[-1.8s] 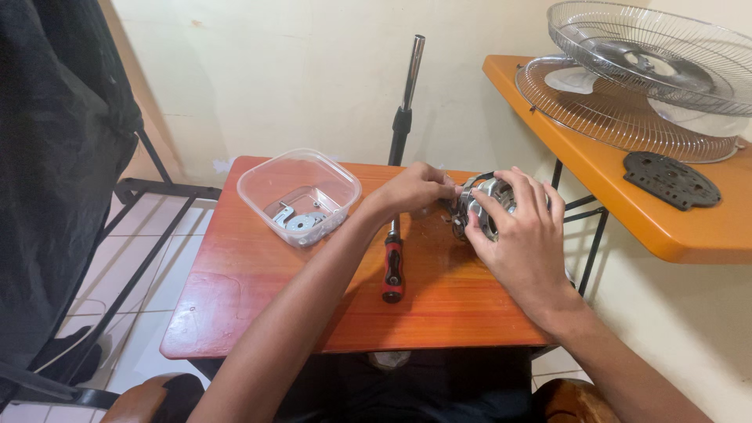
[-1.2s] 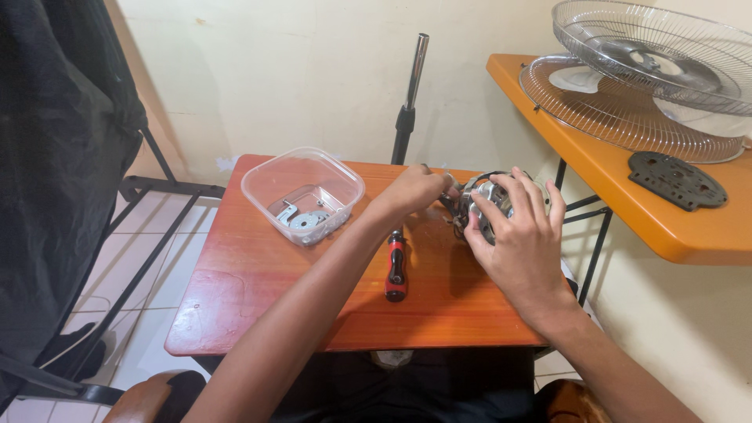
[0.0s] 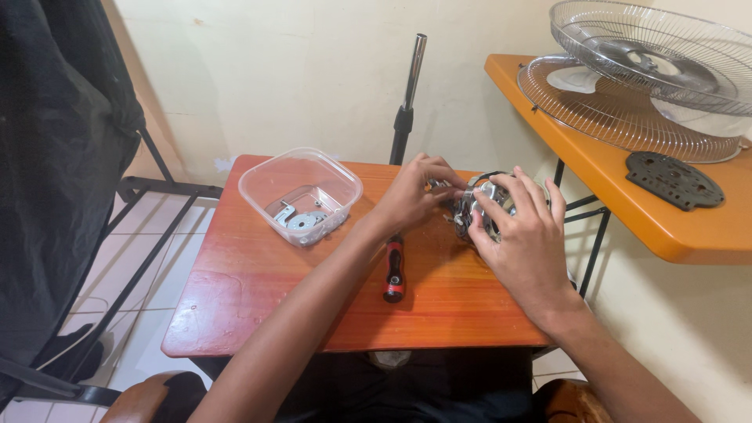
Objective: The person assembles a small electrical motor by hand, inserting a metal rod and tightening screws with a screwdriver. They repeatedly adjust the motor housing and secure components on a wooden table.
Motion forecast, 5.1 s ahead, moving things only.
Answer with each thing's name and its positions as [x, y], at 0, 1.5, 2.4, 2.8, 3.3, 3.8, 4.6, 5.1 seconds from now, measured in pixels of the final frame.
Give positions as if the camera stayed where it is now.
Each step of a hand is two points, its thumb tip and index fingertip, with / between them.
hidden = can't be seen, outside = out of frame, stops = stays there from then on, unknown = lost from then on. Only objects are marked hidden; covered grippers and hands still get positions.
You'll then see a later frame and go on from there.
left hand: [459, 195]/[464, 189] [465, 195]/[477, 179] [463, 193]/[463, 185] [463, 195]/[461, 186] [461, 194]/[462, 186] [465, 191]/[470, 179] [456, 181]/[444, 179] [461, 182]/[448, 183]
right hand: [477, 216]/[475, 196] [484, 214]/[486, 191] [481, 216]/[486, 190] [484, 199]/[487, 189] [481, 196]/[484, 188] stops

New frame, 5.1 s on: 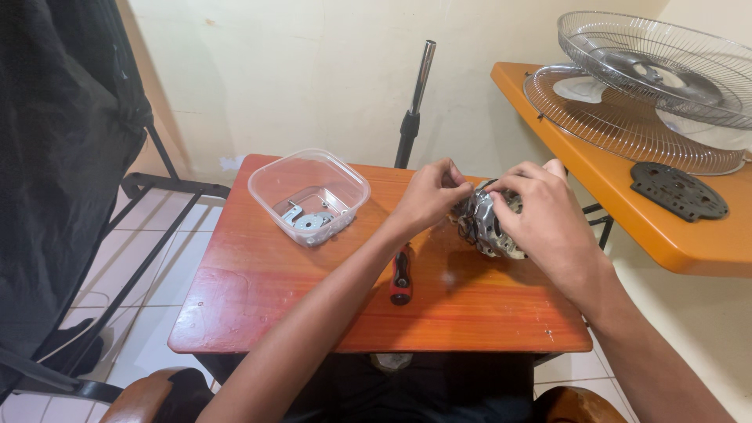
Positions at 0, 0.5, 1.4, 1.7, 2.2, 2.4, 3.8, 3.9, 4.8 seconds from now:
silver electric fan motor: [493, 219] [491, 220] [508, 222] [508, 222] [508, 222] [508, 222] [496, 222] [492, 226] [479, 222]
small silver bolt: hidden hidden [486, 174] [444, 184] [359, 200] hidden hidden hidden hidden
left hand: [470, 187]/[456, 188] [465, 185]/[456, 186] [460, 187]/[449, 189] [431, 190]/[421, 184] [336, 194]/[328, 194] [322, 199]/[320, 194] [449, 266]/[465, 192] [466, 283]/[501, 207] [430, 202]/[435, 189]
right hand: [493, 198]/[490, 191] [480, 204]/[487, 201] [493, 172]/[497, 163] [452, 184]/[450, 171] [363, 190]/[363, 178] [348, 185]/[350, 166] [468, 260]/[531, 178] [463, 262]/[534, 187] [481, 274]/[496, 185]

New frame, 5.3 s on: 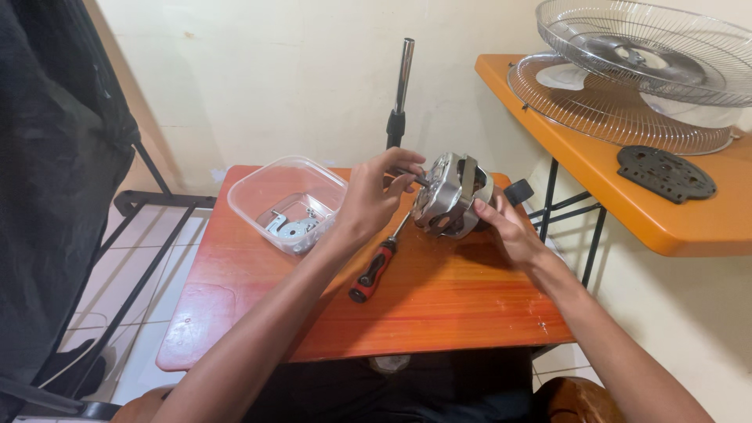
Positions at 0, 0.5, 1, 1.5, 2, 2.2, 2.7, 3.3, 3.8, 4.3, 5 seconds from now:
silver electric fan motor: [455, 196] [467, 200] [463, 213] [460, 215] [458, 216] [455, 216] [452, 213] [453, 217] [462, 227] [466, 229] [467, 234]
left hand: [411, 175]/[421, 159] [421, 176]/[429, 155] [412, 210]/[429, 174] [454, 267]/[444, 172] [439, 265]/[441, 175] [440, 265]/[434, 174] [437, 259]/[433, 172] [441, 262]/[444, 173] [426, 273]/[463, 200] [438, 281]/[446, 177] [448, 284]/[445, 189]
right hand: [476, 202]/[474, 178] [473, 245]/[489, 170] [464, 264]/[485, 171] [459, 262]/[481, 192] [460, 260]/[489, 192] [455, 261]/[482, 190] [456, 265]/[453, 173] [473, 175]/[444, 178] [477, 255]/[462, 183] [484, 270]/[466, 192] [497, 229]/[470, 195]

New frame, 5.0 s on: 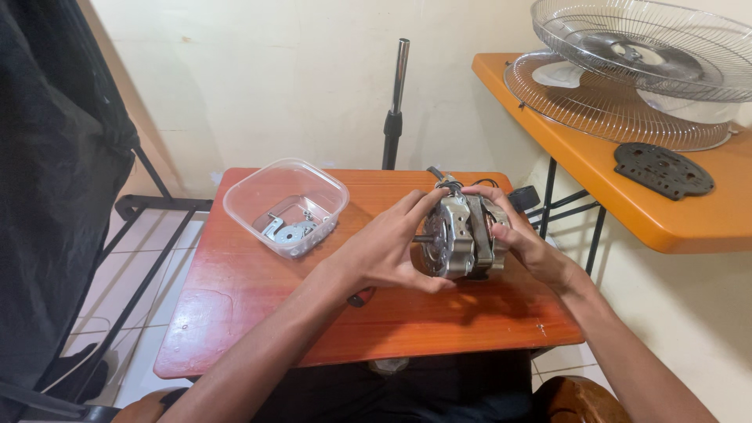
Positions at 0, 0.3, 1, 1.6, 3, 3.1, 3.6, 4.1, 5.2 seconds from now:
silver electric fan motor: [464, 235] [462, 234] [462, 223] [462, 223] [459, 212] stops
left hand: [445, 286]/[442, 190] [446, 284]/[443, 186] [449, 266]/[442, 182] [452, 265]/[445, 181] [437, 204]/[429, 166] [427, 196]/[423, 165] [265, 188]/[270, 162] [276, 213]/[287, 199] [271, 209]/[269, 195]
right hand: [494, 229]/[467, 195] [488, 226]/[464, 187] [487, 268]/[481, 185] [481, 241]/[479, 179] [468, 241]/[485, 181] [475, 234]/[492, 175] [363, 223]/[342, 204] [326, 212]/[314, 204] [308, 217]/[298, 211]

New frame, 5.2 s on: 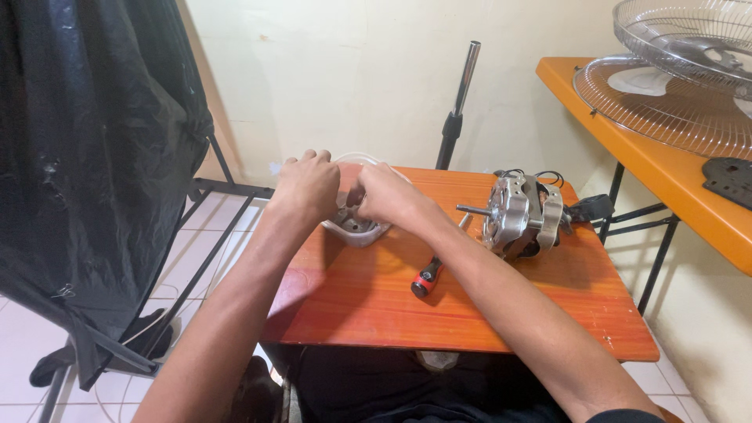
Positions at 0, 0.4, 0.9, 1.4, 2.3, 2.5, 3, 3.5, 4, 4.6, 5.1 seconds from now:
small silver bolt: hidden [345, 184] [425, 201] [527, 221] [528, 221] [528, 222] [529, 222] [530, 219] [528, 220] [525, 215] hidden
left hand: [325, 200]/[324, 186] [330, 198]/[327, 186] [437, 213]/[433, 200] [504, 224]/[506, 214] [503, 224]/[515, 215] [504, 224]/[514, 216] [504, 224]/[512, 214] [508, 221]/[514, 212] [505, 227]/[516, 209] [505, 217]/[509, 195] [489, 217]/[496, 199]
right hand: [361, 209]/[352, 203] [364, 185]/[359, 175] [522, 197]/[515, 172] [545, 237]/[552, 221] [539, 233]/[544, 222] [537, 230]/[547, 225] [539, 228]/[558, 233] [538, 228]/[559, 237] [542, 229]/[562, 236] [552, 233]/[572, 231] [539, 236]/[560, 230]

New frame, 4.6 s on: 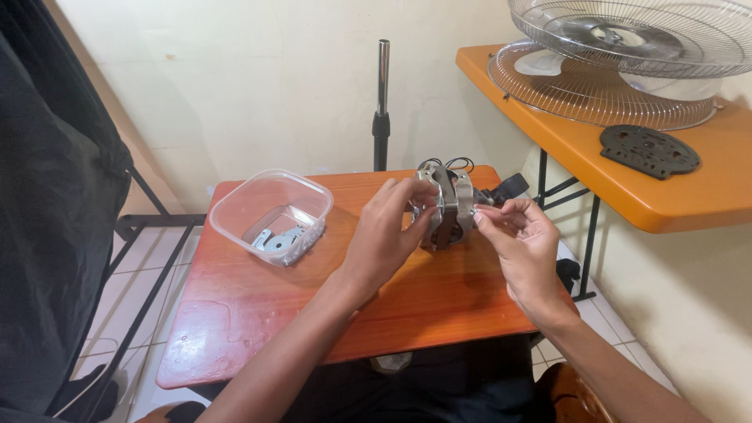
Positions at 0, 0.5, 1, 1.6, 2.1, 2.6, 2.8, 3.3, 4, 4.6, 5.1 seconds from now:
red and black screwdriver: hidden hidden hidden hidden hidden [370, 254] [359, 241] [338, 237] [359, 233] stops
left hand: [433, 210]/[431, 189] [418, 212]/[421, 195] [421, 217]/[421, 201] [427, 218]/[425, 203] [413, 214]/[411, 200] [384, 263]/[363, 266] [369, 250]/[357, 248] [333, 240]/[336, 231] [364, 238]/[367, 224] stops
right hand: [483, 219]/[500, 214] [469, 224]/[487, 215] [460, 216]/[479, 214] [460, 219]/[476, 219] [465, 225]/[458, 212] [472, 223]/[473, 209] [470, 221]/[468, 202] [464, 221]/[461, 202] stops

